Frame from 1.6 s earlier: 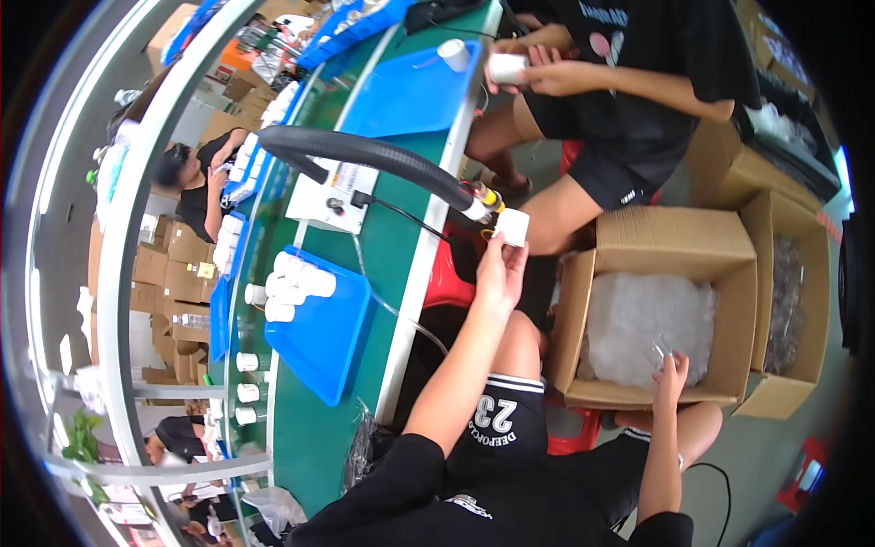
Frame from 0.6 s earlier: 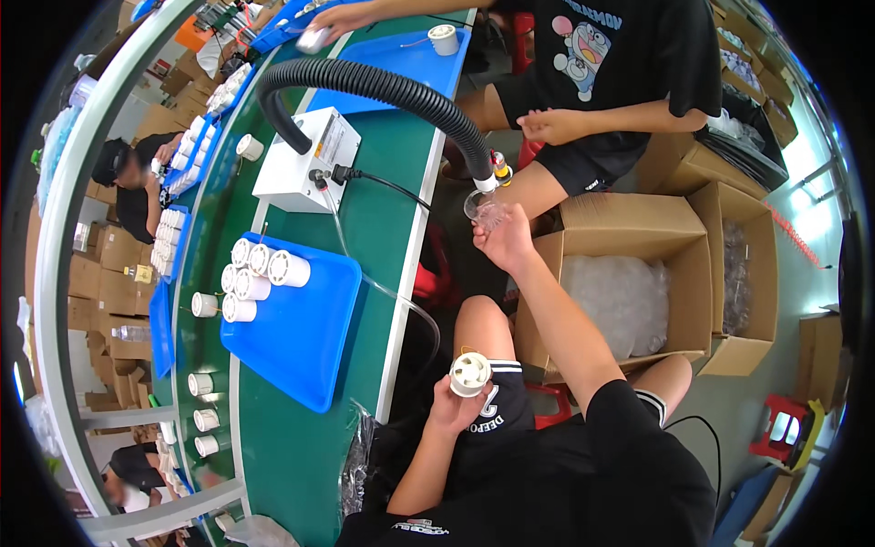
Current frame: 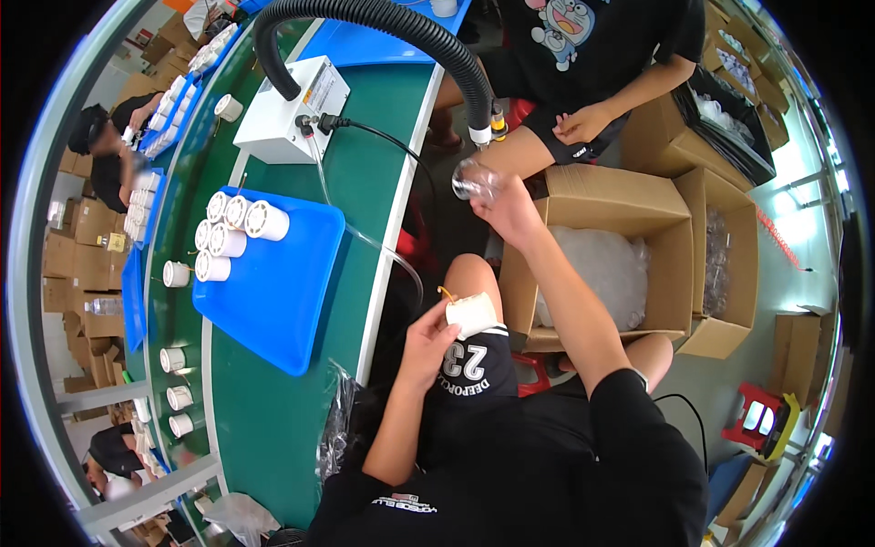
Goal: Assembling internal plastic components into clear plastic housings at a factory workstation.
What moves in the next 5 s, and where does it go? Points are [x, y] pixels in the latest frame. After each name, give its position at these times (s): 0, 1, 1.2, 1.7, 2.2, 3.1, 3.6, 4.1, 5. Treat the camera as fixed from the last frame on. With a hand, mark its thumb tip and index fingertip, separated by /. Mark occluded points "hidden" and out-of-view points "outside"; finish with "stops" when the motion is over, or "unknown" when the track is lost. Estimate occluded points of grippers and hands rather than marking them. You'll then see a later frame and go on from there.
white cylindrical component with wire: [472, 316] [564, 381] [578, 398] [582, 416] [577, 418] [571, 428] [570, 428] [575, 423] [574, 406]
clear plastic housing: [474, 181] [600, 380] [598, 396] [589, 417] [583, 418] [576, 430] [576, 428] [579, 424] [578, 407]
left hand: [460, 326]/[459, 298] [534, 403]/[564, 367] [549, 422]/[575, 379] [547, 443]/[576, 400] [544, 446]/[573, 406] [543, 450]/[570, 393] [535, 452]/[563, 402] [543, 445]/[569, 386] [547, 427]/[562, 375]
right hand: [508, 179]/[491, 177] [608, 403]/[621, 364] [599, 419]/[624, 384] [591, 433]/[617, 408] [585, 435]/[612, 408] [585, 443]/[603, 449] [581, 458]/[610, 401] [578, 447]/[613, 413] [578, 437]/[609, 380]

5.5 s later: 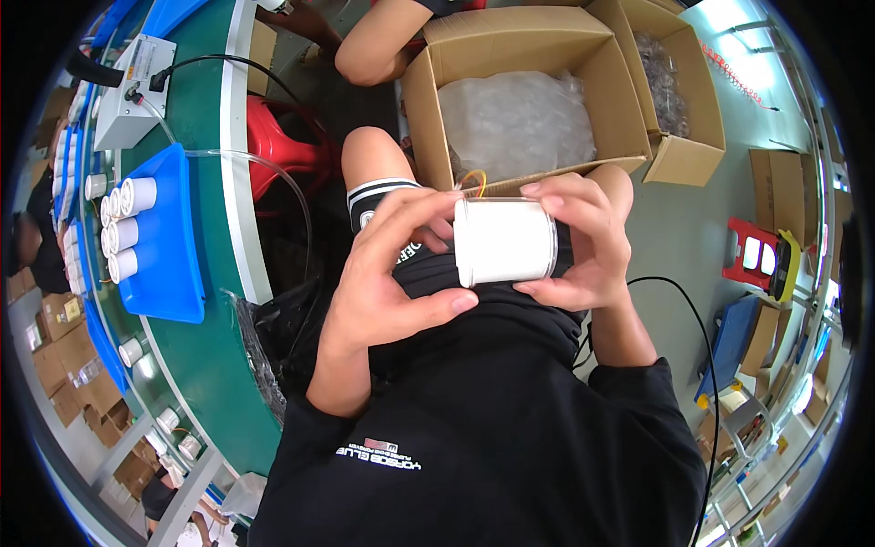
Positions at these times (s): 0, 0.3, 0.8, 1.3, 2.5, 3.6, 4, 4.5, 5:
white cylindrical component with wire: [503, 241] [493, 234] [494, 234] [498, 256] [123, 318] hidden hidden hidden hidden
clear plastic housing: [510, 241] [499, 234] [500, 233] [505, 256] [126, 317] hidden hidden hidden hidden
white cylindrical component with wire: [123, 265] [123, 265] [123, 265] [123, 265] [123, 265] [273, 191] [399, 126] [409, 168] [443, 145]
left hand: [469, 293]/[458, 195] [469, 279]/[451, 185] [471, 282]/[454, 191] [466, 311]/[458, 218] [125, 314]/[119, 316] [246, 241]/[216, 198] [383, 164]/[363, 124] [405, 200]/[375, 165] [441, 175]/[416, 136]
right hand: [518, 269]/[540, 196] [515, 256]/[537, 188] [523, 267]/[524, 184] [517, 297]/[525, 208] [451, 194]/[436, 140] [564, 139]/[569, 135] [545, 148]/[555, 148] [566, 92]/[576, 84] [550, 114]/[556, 108]

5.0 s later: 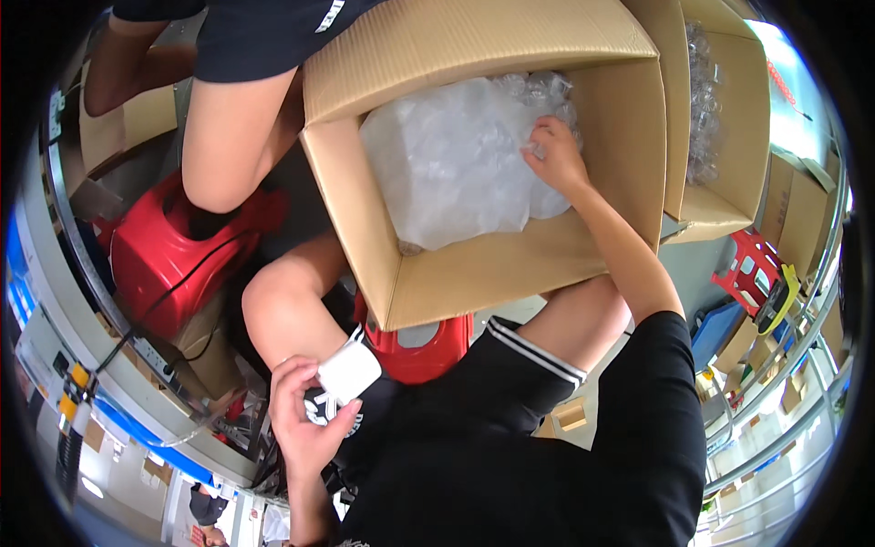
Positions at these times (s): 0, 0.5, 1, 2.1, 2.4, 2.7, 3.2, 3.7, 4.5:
white cylindrical component with wire: [349, 372] [371, 366] [385, 313] [349, 288] [293, 338] [192, 325] [140, 241] [129, 243] [290, 414]
clear plastic housing: hidden hidden hidden [490, 208] [509, 189] [526, 181] [503, 265] [425, 236] [161, 241]
scrap of translucent plastic wrap: [533, 148] [582, 177] [706, 26] hidden hidden hidden hidden hidden hidden
left hand: [354, 403]/[314, 367] [371, 394]/[333, 360] [386, 339]/[351, 303] [346, 322]/[311, 280] [296, 349]/[253, 321] [187, 307]/[160, 284] [146, 230]/[136, 210] [131, 239]/[139, 208] [258, 410]/[284, 379]
right hand: [527, 150]/[538, 141] [579, 186]/[599, 186] [726, 17]/[735, 32] [506, 221]/[500, 198] [511, 208]/[526, 180] [507, 200]/[534, 177] [492, 287]/[522, 257] [431, 252]/[453, 216] [160, 205]/[168, 233]

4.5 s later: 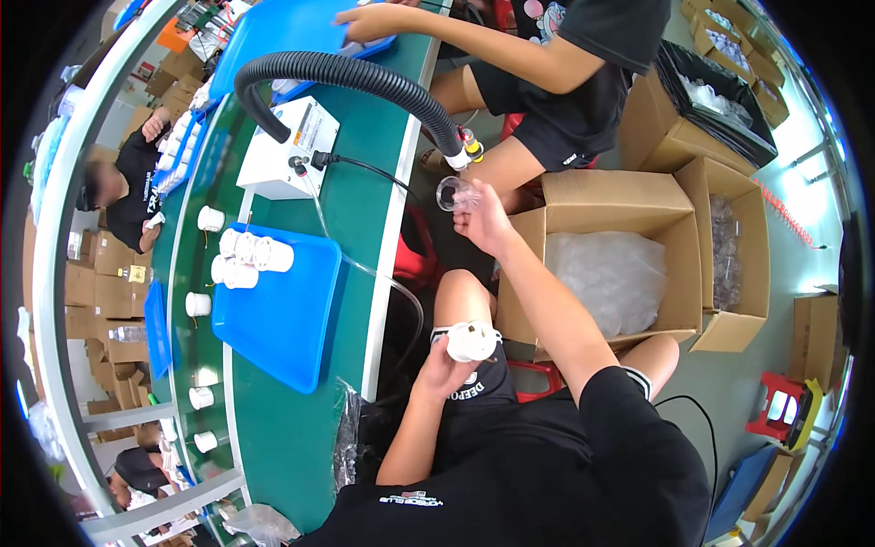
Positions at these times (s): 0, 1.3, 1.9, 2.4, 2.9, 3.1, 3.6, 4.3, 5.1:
white cylindrical component with wire: [472, 342] [581, 514] [590, 491] [592, 483] [597, 482] [598, 486] [578, 460] [575, 456] [572, 448]
clear plastic housing: [458, 196] [651, 443] [624, 465] [615, 469] [604, 482] [603, 486] [584, 460] [581, 456] [576, 448]
left hand: [438, 334]/[474, 323] [552, 509]/[583, 517] [549, 502]/[577, 510] [554, 486]/[579, 506] [560, 488]/[582, 509] [564, 487]/[586, 503] [551, 482]/[579, 428] [548, 471]/[575, 435] [542, 470]/[566, 418]
right hand: [481, 179]/[468, 195] [667, 465]/[674, 414] [632, 490]/[636, 439] [616, 495]/[632, 444] [605, 506]/[624, 458] [601, 507]/[621, 463] [585, 475]/[607, 456] [584, 471]/[610, 448] [573, 477]/[604, 435]

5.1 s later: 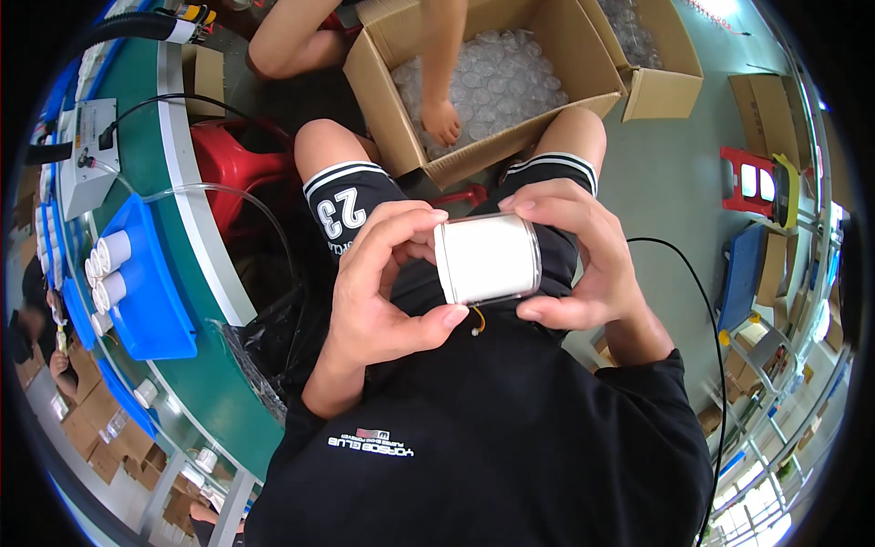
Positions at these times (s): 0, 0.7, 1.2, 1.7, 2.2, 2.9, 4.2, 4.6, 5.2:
white cylindrical component with wire: [485, 258] [470, 242] [458, 245] [445, 252] [348, 210] [348, 303] [273, 229] [270, 209] [329, 126]
clear plastic housing: [494, 257] [478, 239] [465, 244] [481, 244] [498, 218] [441, 239] [254, 52] [261, 48] [434, 152]
left hand: [463, 312]/[447, 215] [450, 284]/[422, 203] [437, 291]/[412, 207] [423, 292]/[405, 209] [324, 239]/[308, 183] [261, 335]/[334, 221] [257, 261]/[246, 228] [254, 239]/[246, 213] [293, 156]/[311, 140]
right hand: [518, 305]/[525, 216] [505, 259]/[506, 191] [489, 275]/[491, 196] [495, 275]/[493, 200] [521, 236]/[521, 172] [467, 268]/[466, 190] [267, 42]/[241, 66] [277, 32]/[257, 56] [448, 189]/[467, 113]

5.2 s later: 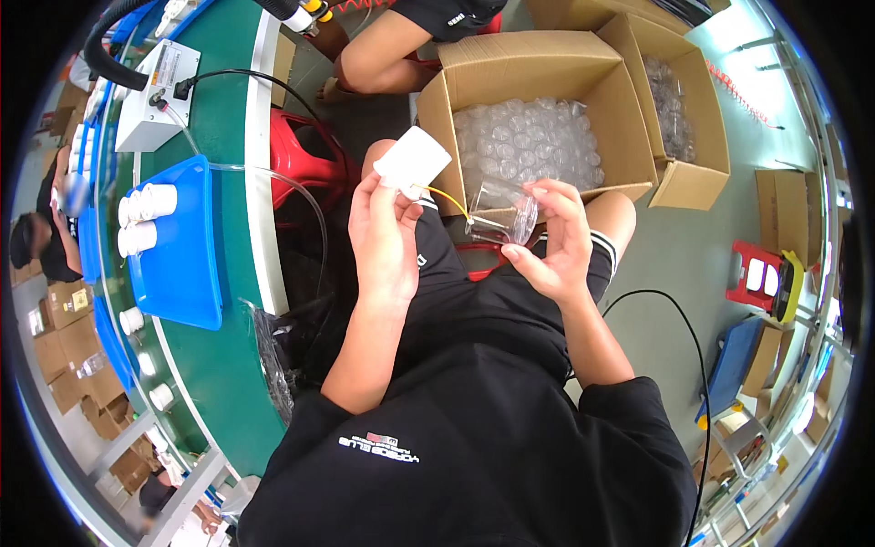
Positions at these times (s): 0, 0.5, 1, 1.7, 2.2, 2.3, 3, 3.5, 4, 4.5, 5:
white cylindrical component with wire: [412, 161] [454, 200] [476, 221] [486, 231] [492, 246] [493, 248] [493, 264] [486, 263] [487, 268] [447, 227] [446, 258]
clear plastic housing: [500, 213] [508, 203] [500, 219] [492, 232] [498, 246] [499, 249] [499, 263] [492, 263] [516, 268] [526, 231] [479, 197]
left hand: [375, 178]/[391, 168] [419, 205]/[428, 189] [446, 223]/[450, 200] [456, 230]/[467, 215] [460, 246]/[469, 223] [460, 249]/[469, 223] [470, 293]/[464, 226] [468, 294]/[458, 227] [463, 295]/[460, 235] [448, 253]/[431, 210] [433, 266]/[428, 243]
right hand: [503, 246]/[536, 188] [525, 217]/[532, 175] [517, 217]/[511, 197] [506, 235]/[509, 210] [516, 253]/[518, 217] [515, 255]/[520, 218] [514, 288]/[524, 229] [514, 276]/[519, 231] [512, 290]/[523, 239] [560, 235]/[552, 201] [476, 215]/[477, 197]

